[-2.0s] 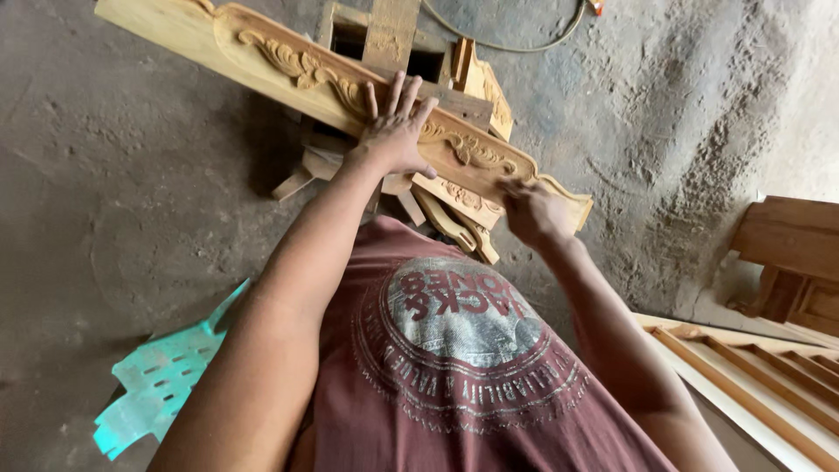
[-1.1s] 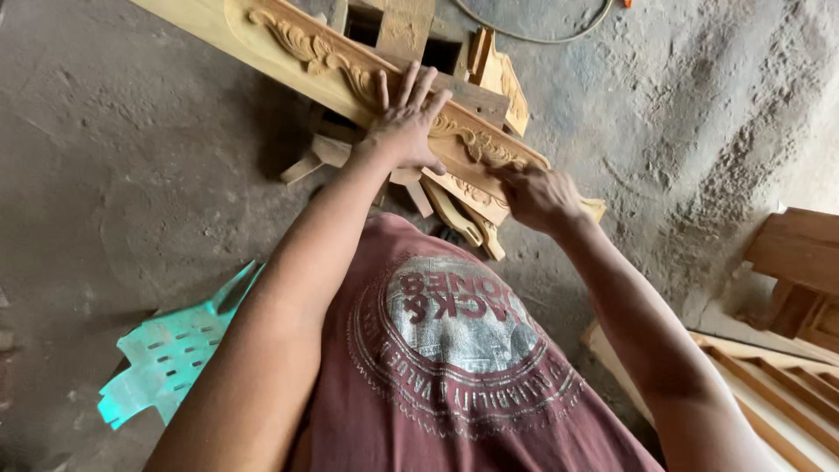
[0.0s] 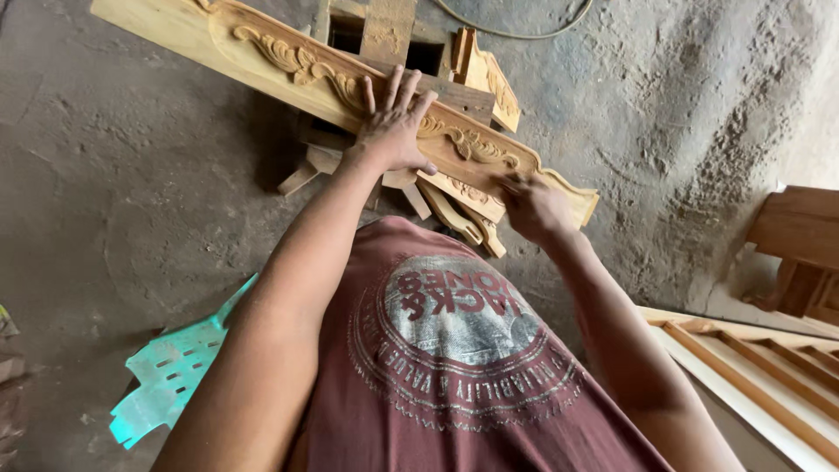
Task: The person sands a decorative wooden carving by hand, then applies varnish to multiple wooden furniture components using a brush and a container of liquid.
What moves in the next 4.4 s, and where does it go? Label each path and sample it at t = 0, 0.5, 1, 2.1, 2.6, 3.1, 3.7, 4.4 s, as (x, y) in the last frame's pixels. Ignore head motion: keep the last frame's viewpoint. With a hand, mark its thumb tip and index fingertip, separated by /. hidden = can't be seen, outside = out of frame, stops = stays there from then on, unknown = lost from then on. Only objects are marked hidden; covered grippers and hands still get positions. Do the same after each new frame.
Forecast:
folded piece of sandpaper: (509, 181) (493, 181) (465, 174) (434, 144) (457, 157) (437, 131) (442, 140) (452, 127)
left hand: (430, 182)/(432, 90) (432, 180)/(434, 90) (433, 184)/(433, 94) (413, 143)/(438, 81) (408, 160)/(431, 84) (401, 155)/(424, 79) (402, 160)/(414, 84) (406, 171)/(414, 86)
right hand: (500, 189)/(492, 174) (485, 189)/(478, 175) (462, 186)/(456, 169) (442, 169)/(421, 155) (452, 156)/(427, 144) (434, 143)/(419, 131) (438, 160)/(426, 135) (441, 139)/(440, 142)

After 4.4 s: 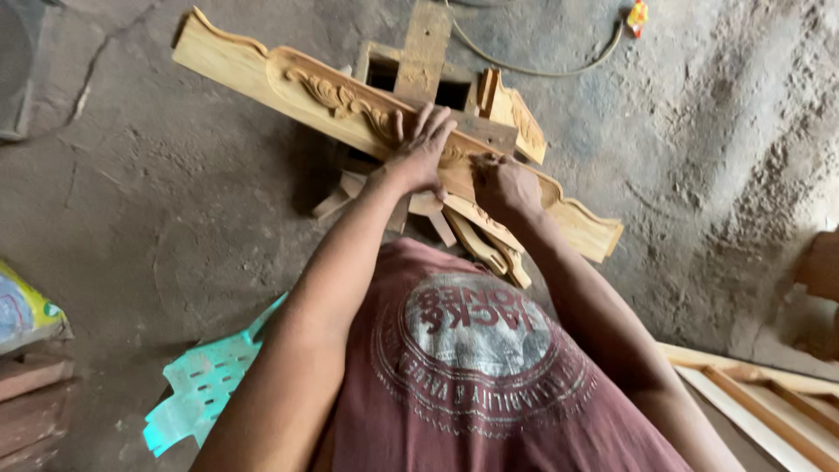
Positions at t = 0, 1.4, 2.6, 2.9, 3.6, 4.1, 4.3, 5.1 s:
long carved wooden panel: (395, 131) (404, 134) (405, 141) (409, 138) (406, 136) (411, 143) (403, 131) (407, 136)
folded piece of sandpaper: (484, 161) (502, 170) (553, 197) (522, 191) (549, 187) (570, 212) (561, 171) (560, 202)
left hand: (439, 201)/(448, 125) (450, 207)/(457, 124) (454, 205)/(463, 121) (455, 206)/(464, 124) (454, 207)/(463, 124) (457, 205)/(466, 125) (457, 205)/(465, 123) (458, 215)/(467, 131)
right hand: (473, 172)/(472, 175) (492, 180)/(487, 170) (548, 207)/(531, 197) (522, 206)/(508, 184) (549, 198)/(539, 187) (563, 221)/(548, 205) (555, 200)/(552, 180) (553, 206)/(557, 225)

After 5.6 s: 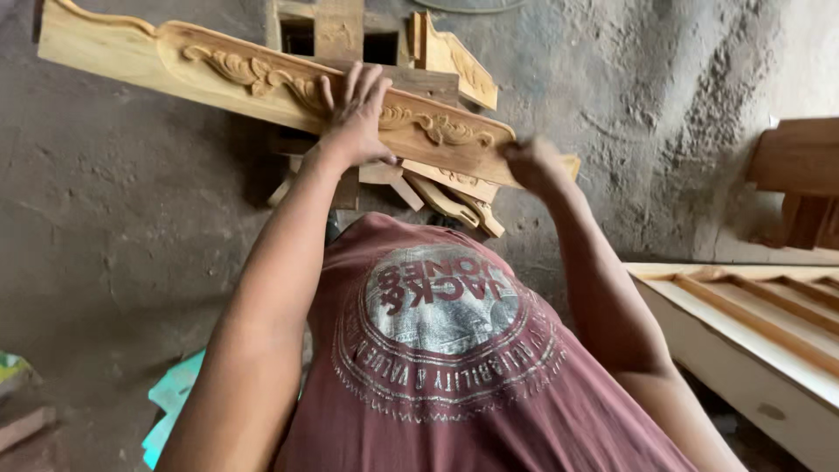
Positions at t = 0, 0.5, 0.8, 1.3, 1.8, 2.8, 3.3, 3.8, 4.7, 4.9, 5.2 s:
long carved wooden panel: (328, 104) (329, 98) (325, 104) (320, 115) (314, 102) (321, 108) (325, 117) (323, 115) (319, 118) (326, 122) (335, 113)
folded piece of sandpaper: (515, 149) (497, 143) (455, 155) (506, 166) (447, 153) (472, 168) (478, 163) (479, 166) (439, 115) (499, 157) (542, 218)
left hand: (395, 179)/(386, 93) (397, 174)/(388, 85) (395, 176)/(386, 83) (388, 176)/(380, 85) (388, 176)/(378, 83) (398, 187)/(378, 93) (406, 183)/(385, 94) (408, 180)/(388, 90) stops
right hand: (507, 150)/(510, 154) (486, 149)/(504, 149) (454, 176)/(441, 154) (486, 166)/(476, 157) (453, 167)/(446, 160) (468, 183)/(465, 169) (474, 182)/(454, 170) (481, 179)/(472, 173) (449, 139)/(447, 137) (495, 169)/(489, 153) (519, 217)/(528, 202)

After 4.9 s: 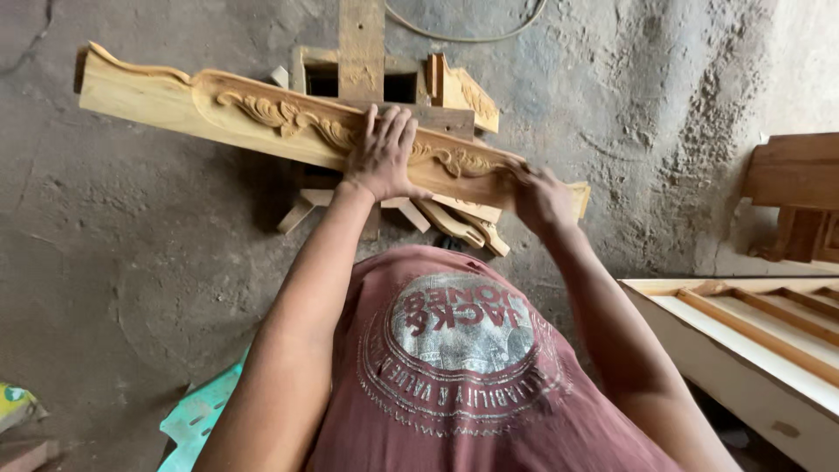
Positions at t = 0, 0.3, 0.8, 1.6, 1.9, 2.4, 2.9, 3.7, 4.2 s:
long carved wooden panel: (351, 139) (360, 130) (401, 127) (396, 162) (398, 167) (390, 165) (387, 158) (391, 163) (395, 174)
folded piece of sandpaper: (519, 168) (564, 227) (551, 272) (592, 216) (549, 187) (565, 186) (545, 169) (536, 198) (568, 170)
left hand: (436, 194)/(412, 111) (436, 197)/(421, 114) (452, 171)/(431, 98) (444, 136)/(416, 112) (449, 143)/(417, 120) (451, 138)/(418, 114) (448, 139)/(413, 116) (441, 142)/(406, 119) (443, 147)/(411, 123)
right hand: (515, 179)/(509, 164) (541, 227)/(549, 212) (534, 279)/(544, 254) (572, 230)/(578, 204) (537, 203)/(537, 174) (550, 194)/(542, 173) (528, 193)/(521, 171) (521, 209)/(518, 199) (544, 179)/(537, 168)

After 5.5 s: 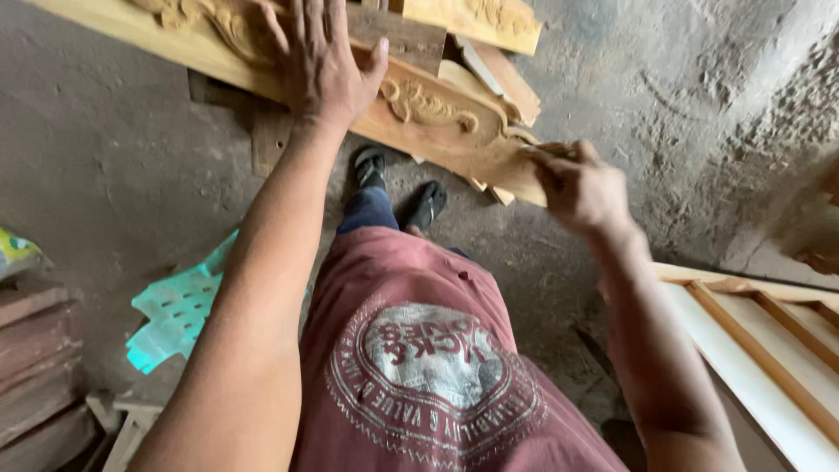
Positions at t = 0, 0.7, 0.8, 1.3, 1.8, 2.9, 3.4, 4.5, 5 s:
long carved wooden panel: (302, 63) (290, 66) (292, 68) (296, 71) (284, 55) (307, 77) (340, 30) outside (363, 47)
folded piece of sandpaper: (551, 152) (560, 157) (589, 170) (538, 121) (506, 107) (504, 216) (402, 202) (301, 94) (363, 107)
left hand: (380, 40)/outside (376, 41)/outside (376, 41)/outside (378, 42)/outside (370, 40)/outside (367, 48)/outside (268, 94)/(249, 16) outside (137, 35)/outside
right hand: (530, 166)/(518, 143) (543, 162)/(538, 156) (574, 179)/(573, 171) (509, 143)/(512, 107) (484, 150)/(467, 130) (481, 233)/(483, 202) (383, 213)/(387, 184) (299, 128)/(307, 98) (342, 110)/(348, 91)

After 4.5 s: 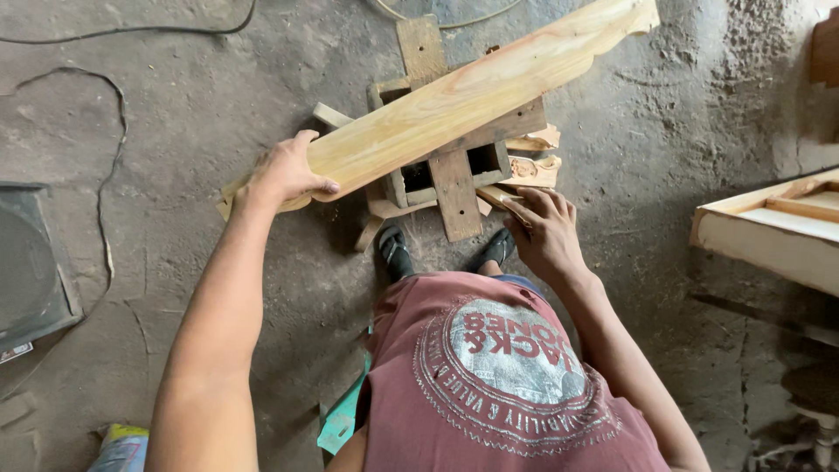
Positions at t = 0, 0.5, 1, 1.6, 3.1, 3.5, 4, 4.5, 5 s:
long carved wooden panel: (439, 115) (455, 151) (458, 161) (472, 157) (474, 211) stops
folded piece of sandpaper: (502, 199) (546, 187) hidden hidden (382, 302) (212, 435) hidden hidden hidden
left hand: (337, 189)/(315, 136) (352, 221)/(340, 181) (384, 228)/(348, 168) (393, 219)/(359, 160) (376, 323)/(365, 324) (226, 446)/(220, 456) unknown
right hand: (510, 222)/(508, 200) (528, 196)/(529, 182) (463, 181)/(448, 161) (454, 169)/(443, 154) (394, 303)/(387, 293) (291, 384)/(254, 370) (197, 434)/(169, 421) outside (213, 262)/(166, 253)

